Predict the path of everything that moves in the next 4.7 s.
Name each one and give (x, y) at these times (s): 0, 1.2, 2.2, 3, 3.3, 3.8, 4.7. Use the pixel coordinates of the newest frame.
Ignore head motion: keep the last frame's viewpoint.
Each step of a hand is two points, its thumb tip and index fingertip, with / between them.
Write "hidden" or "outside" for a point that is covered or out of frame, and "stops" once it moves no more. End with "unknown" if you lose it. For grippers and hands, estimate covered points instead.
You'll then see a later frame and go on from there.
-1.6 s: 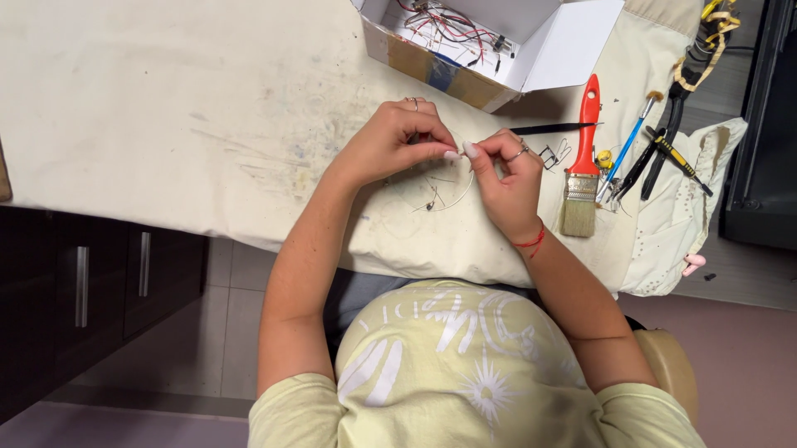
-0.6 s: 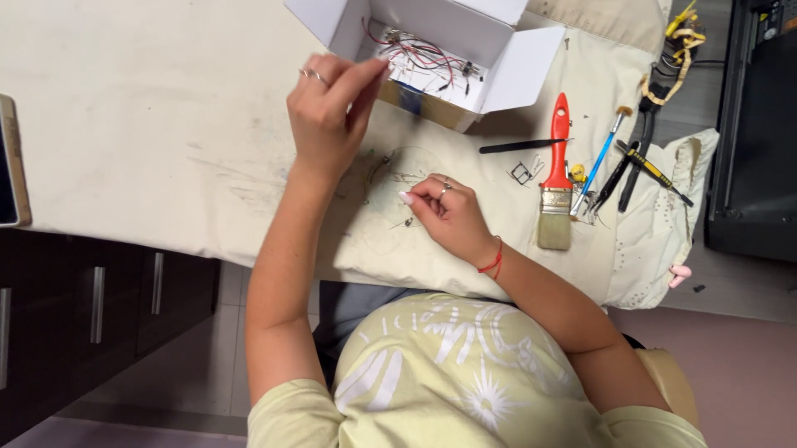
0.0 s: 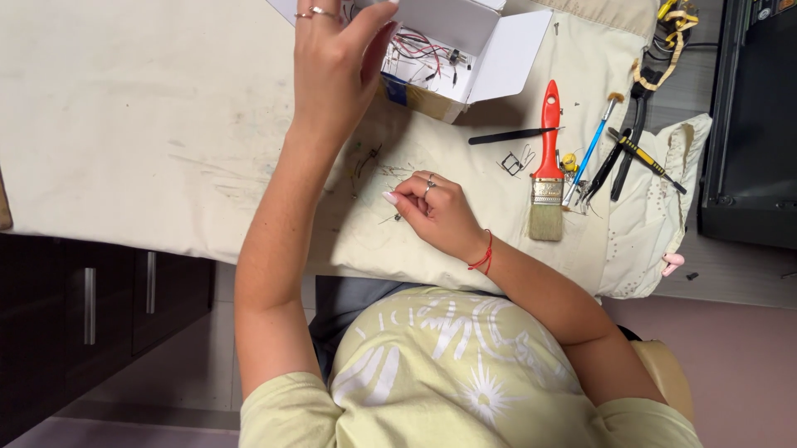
small resistor with thin wire leads: hidden (384, 168) (384, 168) (384, 168) (384, 168) (390, 163) (412, 153)
left hand: (384, 15)/(389, 5) (360, 187)/(380, 146) (374, 187)/(382, 146) (375, 159)/(375, 140) (387, 170)/(383, 157) (387, 164)/(381, 159) (408, 160)/(406, 155)
right hand: (392, 195)/(398, 201) (420, 162)/(419, 172) (416, 162)/(415, 170) (417, 161)/(416, 170) (417, 161)/(416, 168) (417, 159)/(415, 168) (429, 152)/(428, 151)

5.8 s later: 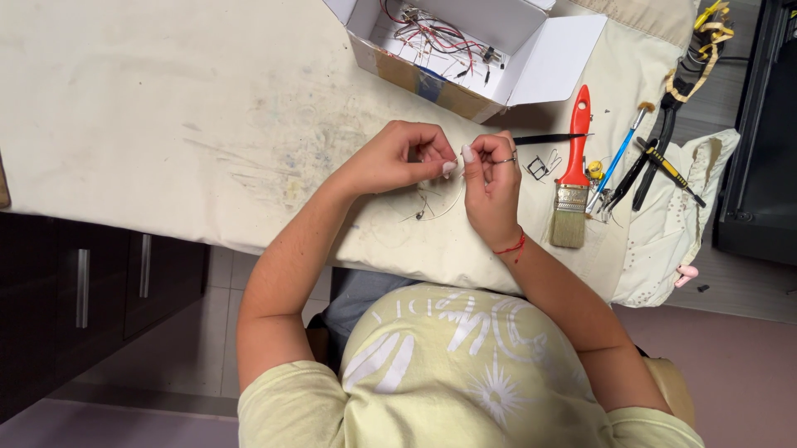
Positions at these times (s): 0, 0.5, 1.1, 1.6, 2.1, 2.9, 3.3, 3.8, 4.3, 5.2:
left hand: (450, 174)/(452, 169) (449, 169)/(451, 162) (446, 167)/(451, 159) (444, 174)/(451, 166) (444, 173)/(450, 164) (448, 169)/(460, 154) (446, 168)/(457, 154) (444, 165)/(459, 152) (447, 167)/(458, 154) (446, 170)/(460, 159)
right hand: (472, 147)/(473, 151) (474, 149)/(474, 153) (471, 145)/(468, 150) (469, 149)/(467, 155) (490, 138)/(465, 151) (472, 144)/(473, 144) (471, 141)/(463, 142) (472, 142)/(462, 143) stops

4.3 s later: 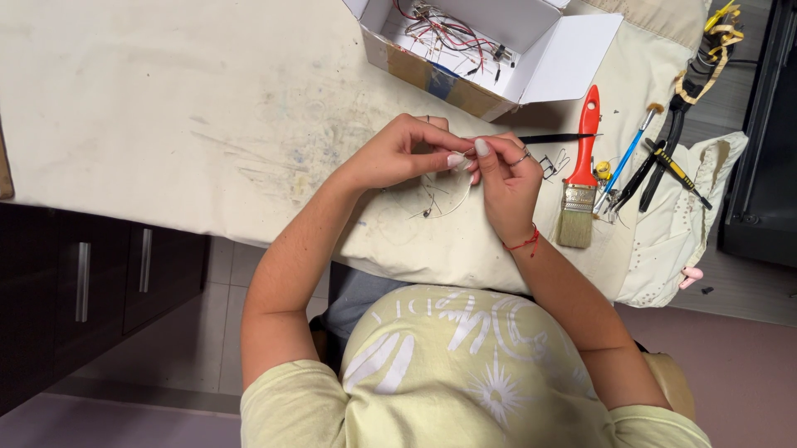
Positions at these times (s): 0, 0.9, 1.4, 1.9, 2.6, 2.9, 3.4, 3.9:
small resistor with thin wire leads: (472, 151) (472, 152) (466, 147) (455, 147) (447, 132) (425, 75) (426, 45) hidden
left hand: (458, 165)/(470, 153) (458, 168)/(472, 158) (460, 155)/(468, 142) (453, 143)/(455, 134) (445, 125)/(445, 121) (418, 80)/(420, 73) (410, 59)/(422, 46) (375, 67)/(380, 60)
right hand: (484, 143)/(471, 147) (484, 146)/(473, 150) (497, 145)/(466, 156) (460, 162)/(461, 163) (464, 158)/(465, 162) (469, 158)/(471, 163) (477, 162)/(479, 165) (416, 176)/(428, 156)

